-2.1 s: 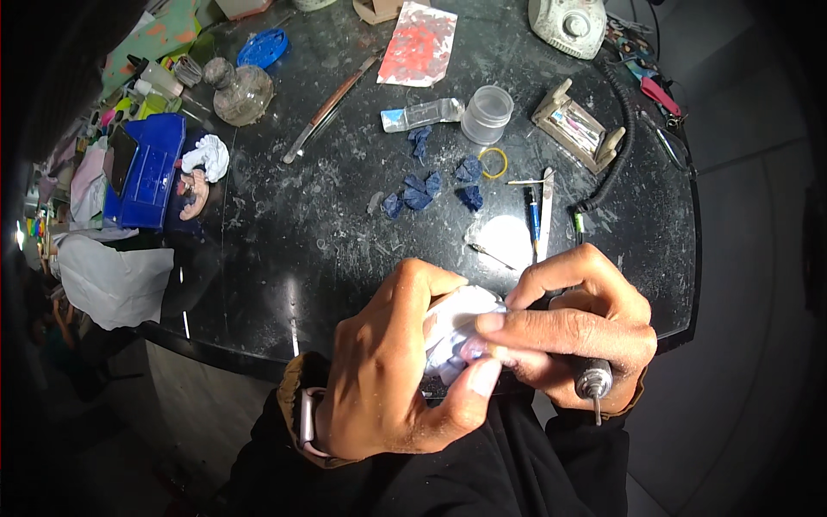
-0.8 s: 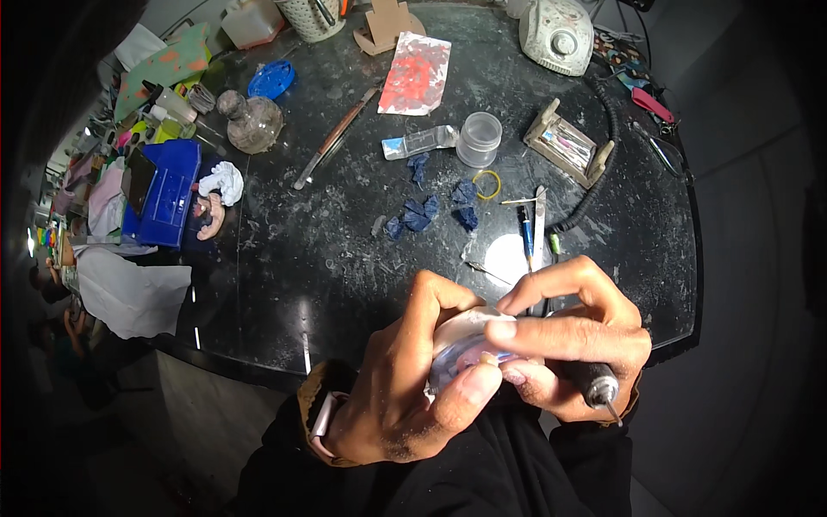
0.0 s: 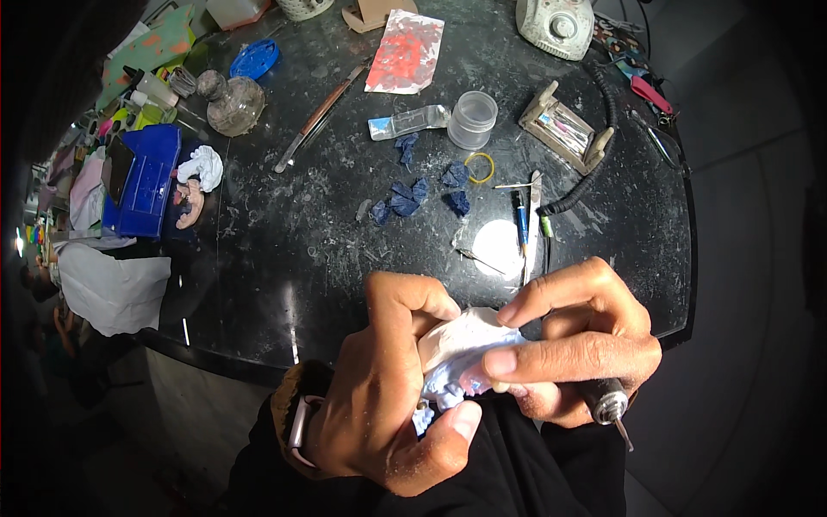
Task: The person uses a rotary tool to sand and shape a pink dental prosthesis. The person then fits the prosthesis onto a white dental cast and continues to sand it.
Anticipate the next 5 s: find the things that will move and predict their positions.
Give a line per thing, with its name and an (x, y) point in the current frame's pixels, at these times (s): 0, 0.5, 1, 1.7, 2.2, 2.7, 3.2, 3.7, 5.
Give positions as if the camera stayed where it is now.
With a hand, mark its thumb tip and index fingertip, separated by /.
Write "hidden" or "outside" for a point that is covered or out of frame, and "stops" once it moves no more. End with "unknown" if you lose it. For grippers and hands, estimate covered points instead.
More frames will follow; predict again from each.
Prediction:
pink dental prosthesis: (477, 381) (474, 391) (476, 385) (477, 380) (478, 368) (472, 344) (489, 313) (521, 300) (502, 387)
black corded rotary handpiece: (602, 396) (605, 404) (600, 399) (598, 394) (597, 386) (579, 379) (557, 360) (584, 350) (596, 385)
white-blue dental casts on metal articulator: (461, 355) (464, 358) (462, 357) (459, 352) (457, 351) (445, 348) (445, 381) (421, 330) (344, 269)
left hand: (468, 405)/(448, 299) (468, 408)/(459, 305) (471, 402)/(452, 303) (475, 401)/(451, 303) (471, 389)/(438, 302) (462, 360)/(436, 292) (463, 341)/(452, 280) (418, 293)/(386, 234) (499, 420)/(485, 352)
right hand: (492, 389)/(488, 357) (492, 411)/(485, 372) (495, 408)/(487, 361) (488, 404)/(486, 354) (485, 378)/(489, 335) (475, 359)/(475, 307) (480, 326)/(475, 262) (509, 311)/(508, 248) (496, 408)/(486, 340)

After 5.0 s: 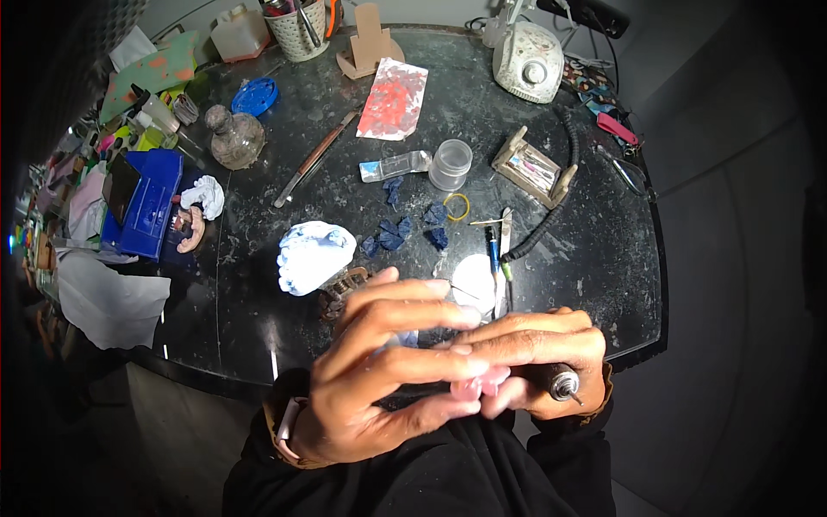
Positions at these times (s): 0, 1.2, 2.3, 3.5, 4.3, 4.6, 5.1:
pink dental prosthesis: (479, 383) (420, 427) (426, 431) (422, 424) (424, 424) (426, 423) (433, 434)
black corded rotary handpiece: (560, 377) (520, 376) hidden (521, 370) (528, 368) stops
left hand: (479, 412)/(463, 353) (437, 457)/(432, 400) (434, 446)/(436, 406) (417, 430)/(431, 402) (431, 442)/(443, 391) (432, 431)/(445, 398) (442, 439)/(449, 411)
right hand: (476, 403)/(463, 344) (438, 439)/(508, 377) unknown

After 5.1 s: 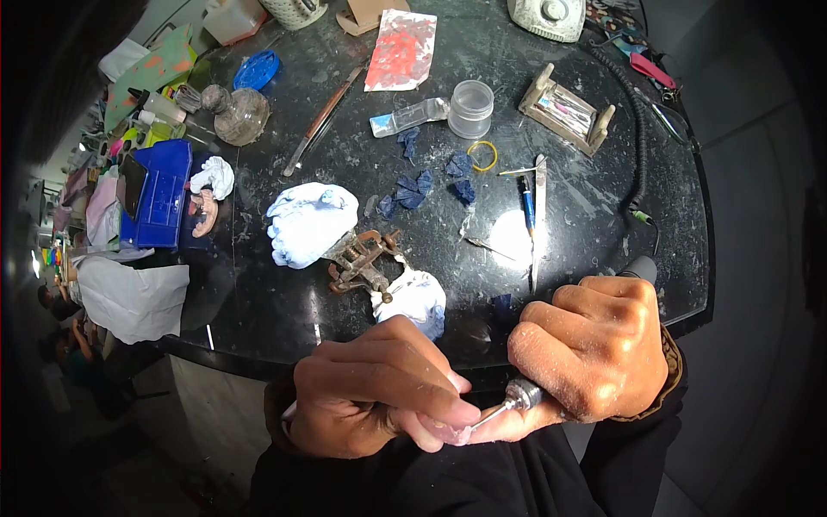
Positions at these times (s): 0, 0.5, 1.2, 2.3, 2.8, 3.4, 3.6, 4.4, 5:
pink dental prosthesis: (447, 430) (465, 419) (473, 402) (462, 404) (481, 427) (488, 433) (490, 436) (498, 390) (496, 313)
black corded rotary handpiece: (571, 349) (575, 389) (602, 390) (530, 362) (536, 368) (541, 365) (545, 366) (595, 368) (591, 324)
white-blue dental casts on metal articulator: (362, 260) (362, 260) (362, 260) (362, 260) (362, 260) (362, 260) (362, 260) (362, 260) (378, 260)
left hand: (459, 435)/(466, 405) (466, 414)/(465, 398) (468, 407)/(461, 404) (479, 400)/(449, 418) (474, 405)/(463, 421) (455, 395)/(445, 426) (469, 397)/(449, 432) (456, 434)/(497, 433) (379, 259)/(321, 180)
right hand: (464, 405)/(555, 359) (485, 396)/(540, 357) (503, 374)/(499, 369) (466, 442)/(526, 359) (467, 441)/(521, 363) (475, 431)/(517, 358) (473, 426)/(516, 358) (518, 369)/(487, 335) (498, 307)/(519, 266)

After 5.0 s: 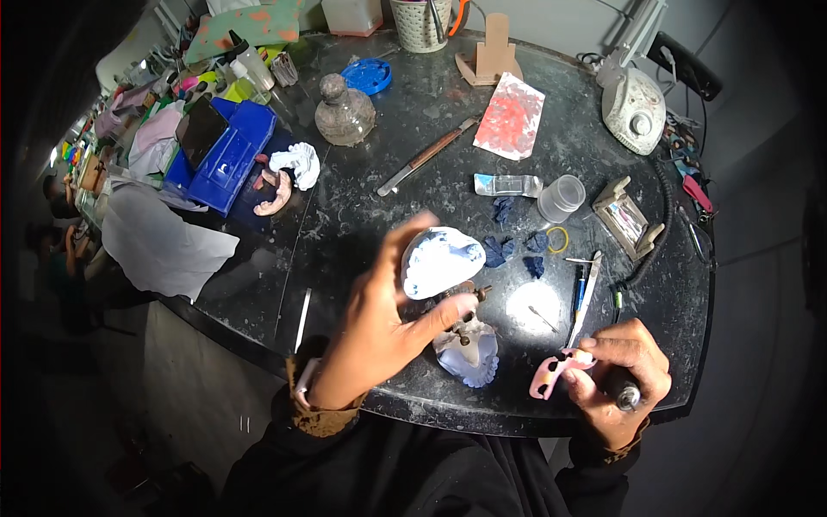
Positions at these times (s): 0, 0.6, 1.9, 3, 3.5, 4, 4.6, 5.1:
pink dental prosthesis: (556, 371) (519, 358) (532, 385) (525, 408) (522, 410) (527, 389) (516, 415) (534, 395)
black corded rotary handpiece: (623, 389) (582, 388) (593, 391) (602, 403) (598, 404) (615, 409) (605, 433) (608, 421)
white-blue dental casts on metal articulator: (454, 302) (506, 353) (516, 372) (514, 388) (512, 390) (513, 382) (510, 398) (508, 391)
left hand: (467, 305)/(430, 217) (509, 365)/(514, 304) (518, 402)/(523, 330) (508, 433)/(522, 345) (507, 436)/(517, 349) (525, 405)/(517, 348) (505, 423)/(523, 362) (521, 421)/(517, 342)
right hand: (557, 366)/(583, 339) (529, 347)/(547, 320) (519, 402)/(544, 320) (518, 434)/(538, 346) (515, 436)/(538, 348) (541, 399)/(549, 362) (529, 413)/(542, 397) (542, 397)/(552, 372)

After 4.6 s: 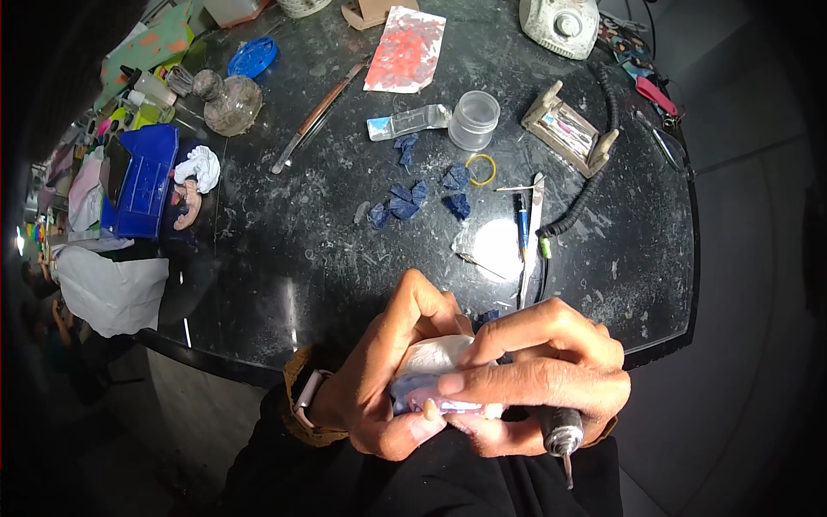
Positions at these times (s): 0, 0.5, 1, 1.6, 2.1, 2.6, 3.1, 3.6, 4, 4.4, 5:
pink dental prosthesis: (439, 402) (466, 372) (464, 389) (456, 387) (456, 420) (455, 407) (559, 330) (529, 298) (528, 324) (503, 352) (477, 365)
black corded rotary handpiece: (560, 421) (569, 398) (571, 412) (562, 411) (564, 425) (557, 429) (627, 376) (617, 354) (618, 360) (598, 381) (646, 363)
white-blue dental casts on metal articulator: (439, 376) (440, 367) (442, 378) (438, 379) (442, 396) (438, 391) (412, 390) (381, 297) (361, 272) (364, 281) (364, 281)
left hand: (434, 408)/(446, 331) (461, 402)/(433, 307) (449, 387)/(425, 298) (455, 391)/(422, 304) (465, 404)/(428, 316) (459, 404)/(427, 317) (447, 367)/(417, 286) (364, 258)/(319, 206) (340, 282)/(271, 191) (212, 431)/(130, 339) (468, 390)/(480, 337)
right hand: (459, 397)/(455, 385) (480, 372)/(478, 343) (472, 392)/(475, 366) (504, 389)/(479, 361) (492, 412)/(472, 390) (488, 400)/(469, 370) (542, 337)/(563, 292) (531, 304)/(533, 252) (522, 341)/(515, 277) (494, 383)/(493, 297) (550, 430)/(603, 307)

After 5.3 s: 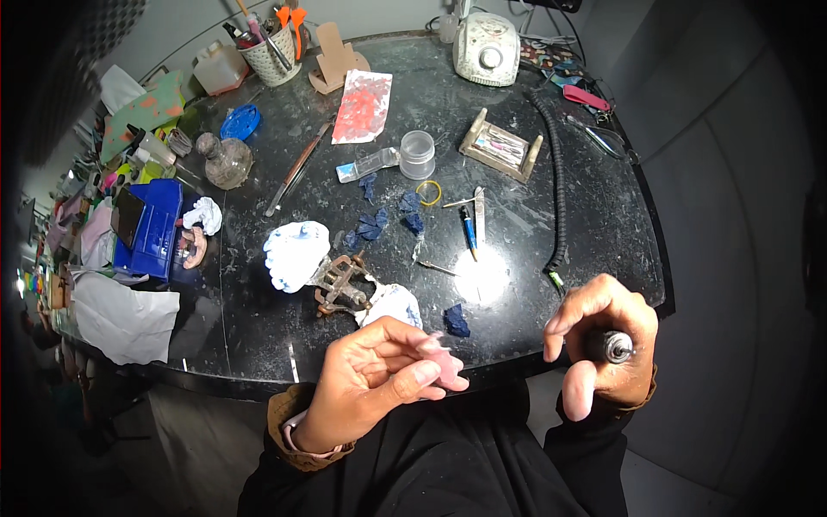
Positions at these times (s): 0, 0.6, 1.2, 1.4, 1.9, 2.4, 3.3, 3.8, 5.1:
pink dental prosthesis: (441, 362) (415, 382) (475, 410) (504, 402) (558, 347) (556, 385) (434, 300) stops
black corded rotary handpiece: (610, 346) (543, 454) (546, 392) (581, 369) (621, 326) (614, 356) (609, 411) (598, 437) (523, 385)
left hand: (427, 365)/(431, 347) (397, 405)/(416, 372) (456, 405)/(453, 383) (483, 413)/(480, 375) (545, 357)/(542, 342) (537, 385)/(542, 356) (489, 361)/(477, 329) (540, 443)/(540, 433) (536, 429)/(494, 428)
right hand: (573, 420)/(561, 320) (438, 457)/(458, 432) (475, 390)/(496, 377) (513, 399)/(540, 379) (571, 366)/(576, 342) (551, 379)/(581, 360) (602, 471)/(598, 409) (606, 505)/(588, 488) (457, 209)/(465, 197)

